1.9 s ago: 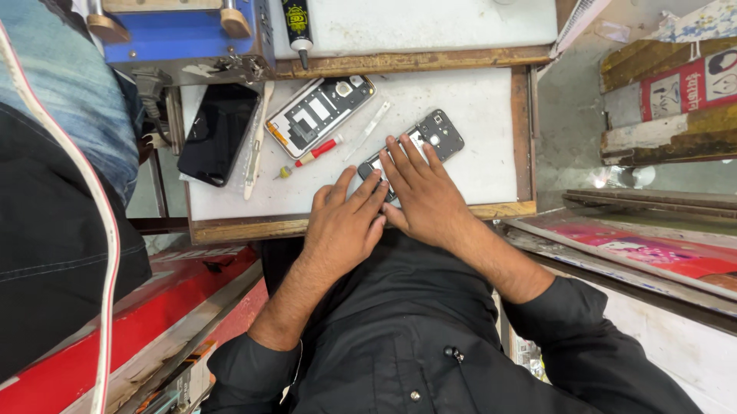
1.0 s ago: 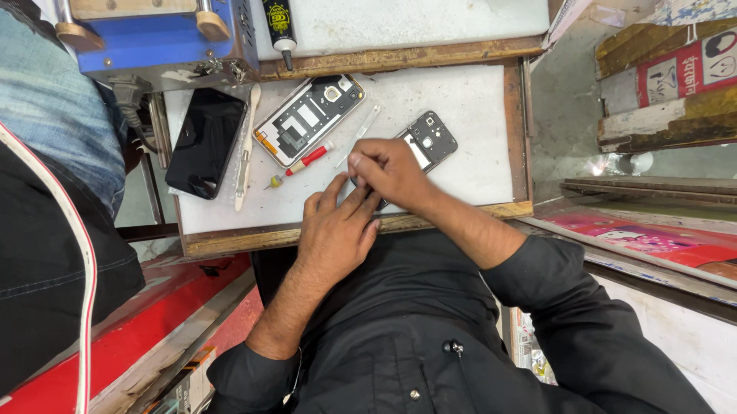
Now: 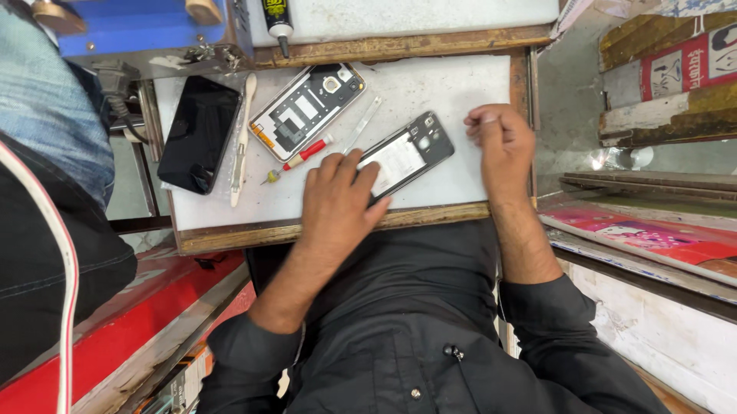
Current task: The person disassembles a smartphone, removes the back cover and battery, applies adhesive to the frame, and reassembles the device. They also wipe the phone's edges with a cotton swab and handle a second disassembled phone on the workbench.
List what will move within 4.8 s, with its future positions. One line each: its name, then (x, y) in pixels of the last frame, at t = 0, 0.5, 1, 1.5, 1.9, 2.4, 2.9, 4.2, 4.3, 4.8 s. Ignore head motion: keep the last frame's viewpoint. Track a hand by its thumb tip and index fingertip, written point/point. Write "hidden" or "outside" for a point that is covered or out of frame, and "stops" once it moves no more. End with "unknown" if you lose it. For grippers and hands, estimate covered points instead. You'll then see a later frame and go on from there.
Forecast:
black smartphone without back cover: (398, 160) (383, 181) (401, 187) (391, 185) (393, 172) (389, 181) (385, 179) (386, 169) stops
red-handled screwdriver: (297, 159) (297, 159) (297, 159) (303, 158) (281, 154) (303, 164) (301, 172) stops
white toothbrush: (242, 139) (242, 139) (242, 139) (242, 139) (242, 139) (242, 139) (242, 139) (399, 186) (415, 191) (386, 182)
left hand: (383, 204)/(373, 164) (363, 209)/(353, 176) (373, 202)/(362, 185) (294, 183)/(279, 169) (283, 183)/(274, 178) (281, 169)/(268, 155) (226, 167)/(220, 162) (383, 220)/(395, 183) (390, 218)/(407, 178) (393, 217)/(405, 166)
right hand: (485, 113)/(472, 114) (410, 181)/(414, 131) (405, 197)/(405, 182) (408, 190)/(410, 176) (409, 180)/(413, 167) (407, 187)/(407, 173) (401, 186)/(403, 174) (405, 179)/(407, 164) stops

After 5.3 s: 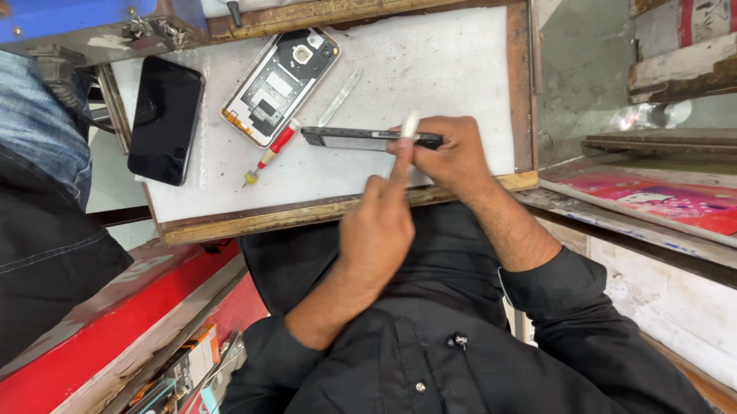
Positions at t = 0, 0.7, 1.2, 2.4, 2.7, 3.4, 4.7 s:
black smartphone without back cover: (371, 139) (379, 123) (375, 126) (375, 122) (375, 128) (374, 125) (378, 120)
white toothbrush: (401, 159) (400, 161) (356, 154) (352, 154) (296, 142) (421, 169) (323, 136)
left hand: (390, 199)/(393, 147) (389, 196)/(394, 140) (372, 196)/(369, 141) (357, 190)/(349, 138) (313, 178)/(296, 128) (397, 198)/(406, 148) (348, 175)/(341, 131)

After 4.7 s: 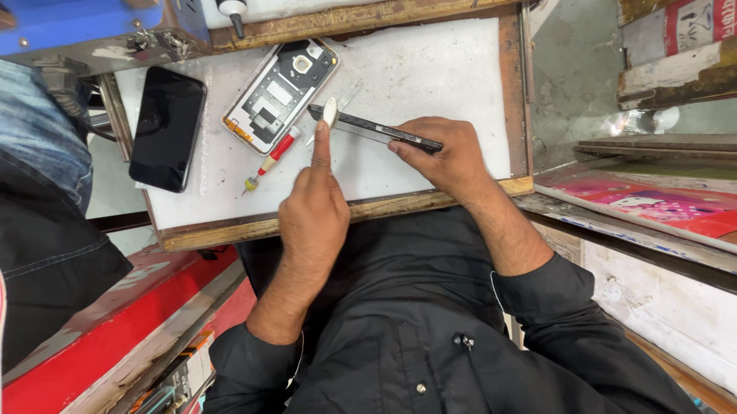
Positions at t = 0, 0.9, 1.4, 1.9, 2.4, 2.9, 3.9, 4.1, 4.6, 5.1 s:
black smartphone without back cover: (375, 128) (377, 124) (377, 123) (379, 129) (376, 133) (377, 135) (406, 119) (409, 120) (408, 117) (414, 116)
white toothbrush: (322, 144) (315, 134) (304, 133) (298, 157) (358, 149) (273, 132) (265, 132) (320, 158) (379, 145) (338, 130)
left hand: (346, 182)/(340, 138) (337, 174)/(326, 120) (317, 163)/(305, 111) (307, 177)/(292, 147) (361, 183)/(375, 131) (291, 159)/(274, 115) (291, 143)/(296, 110) (333, 168)/(334, 157) (373, 170)/(373, 110) (369, 165)/(371, 104)
right hand: (393, 148)/(397, 135) (394, 142)/(401, 133) (394, 141)/(401, 132) (397, 149)/(401, 138) (394, 157)/(402, 144) (397, 154)/(402, 137) (403, 130)/(405, 112) (407, 131)/(410, 112) (413, 129)/(413, 115) (418, 126)/(418, 116)

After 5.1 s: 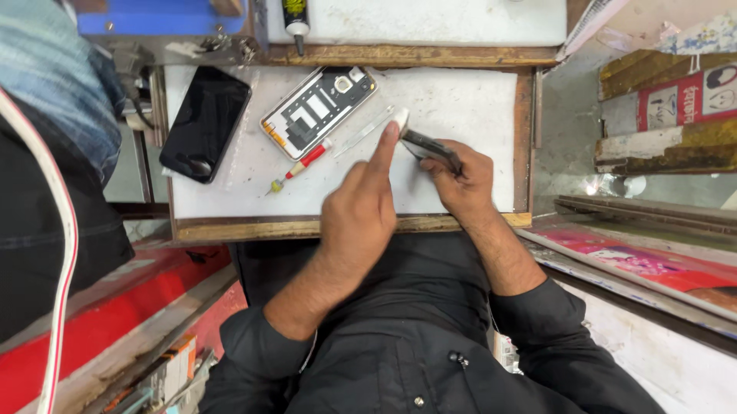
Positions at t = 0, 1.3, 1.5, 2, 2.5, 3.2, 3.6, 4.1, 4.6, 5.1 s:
black smartphone without back cover: (430, 149) (428, 182) (428, 180) (440, 180) (436, 178) (434, 177) (432, 181) (430, 188) (434, 186) (443, 190)
white toothbrush: (386, 147) (418, 192) (436, 220) (297, 171) (233, 188) stops
left hand: (394, 184)/(410, 130) (404, 209)/(431, 177) (417, 220)/(446, 190) (286, 187)/(292, 166) (244, 134)/(234, 118) (229, 48)/(223, 58) (250, 96)/(235, 69) (408, 195)/(408, 187) (423, 188)/(424, 178) (424, 201)/(435, 176)
right hand: (432, 159)/(434, 150) (415, 178)/(408, 156) (414, 177)/(409, 157) (421, 177)/(419, 153) (417, 178)/(413, 155) (414, 178)/(411, 155) (411, 181)/(408, 159) (408, 188)/(407, 164) (410, 187)/(408, 161) (423, 186)/(410, 157)

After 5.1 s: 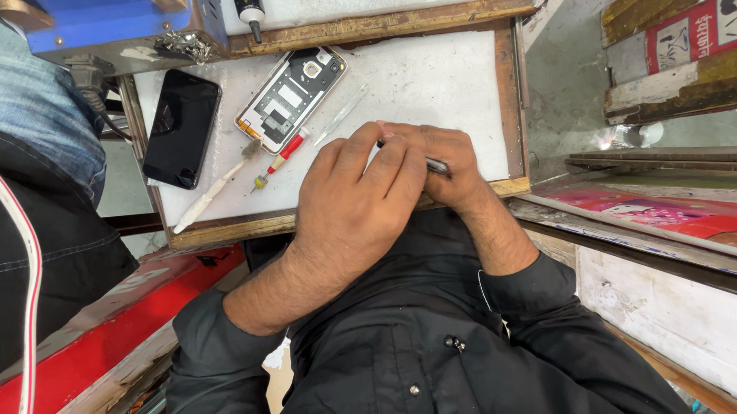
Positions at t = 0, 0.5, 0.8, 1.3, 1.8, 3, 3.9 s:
black smartphone without back cover: (428, 162) (427, 156) (430, 151) (421, 152) (421, 157) (424, 159) (425, 126)
left hand: (403, 176)/(409, 147) (400, 164)/(409, 136) (401, 150)/(406, 135) (339, 183)/(342, 169) (384, 186)/(383, 181) (379, 158)/(379, 150) (388, 130)/(387, 124)
right hand: (409, 161)/(389, 132) (406, 153)/(389, 127) (404, 151)/(396, 124) (402, 157)/(393, 134) (401, 166)/(392, 141) (400, 162)/(393, 139) (439, 120)/(438, 119)

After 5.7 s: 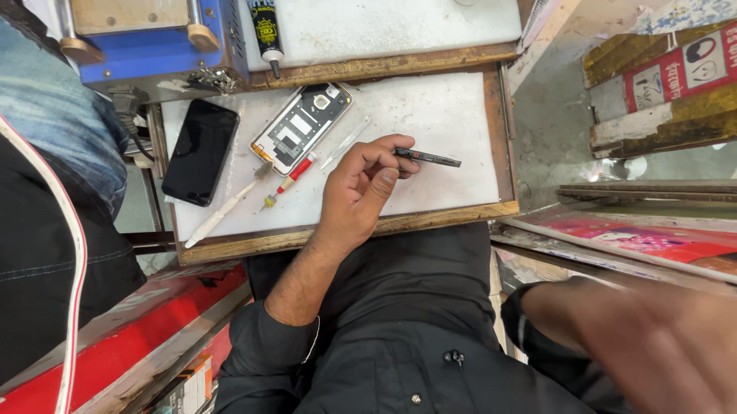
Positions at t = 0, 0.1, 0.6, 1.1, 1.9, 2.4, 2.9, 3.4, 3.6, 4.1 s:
black smartphone without back cover: (426, 158) (426, 158) (419, 171) (419, 171) (424, 172) (426, 165) (418, 162) (411, 167) (410, 167) (398, 168)
left hand: (393, 171)/(395, 166) (393, 169)/(395, 165) (396, 176)/(395, 168) (400, 173)/(397, 164) (405, 177)/(406, 158) (407, 163)/(411, 155) (370, 170)/(373, 154) (377, 175)/(373, 160) stops

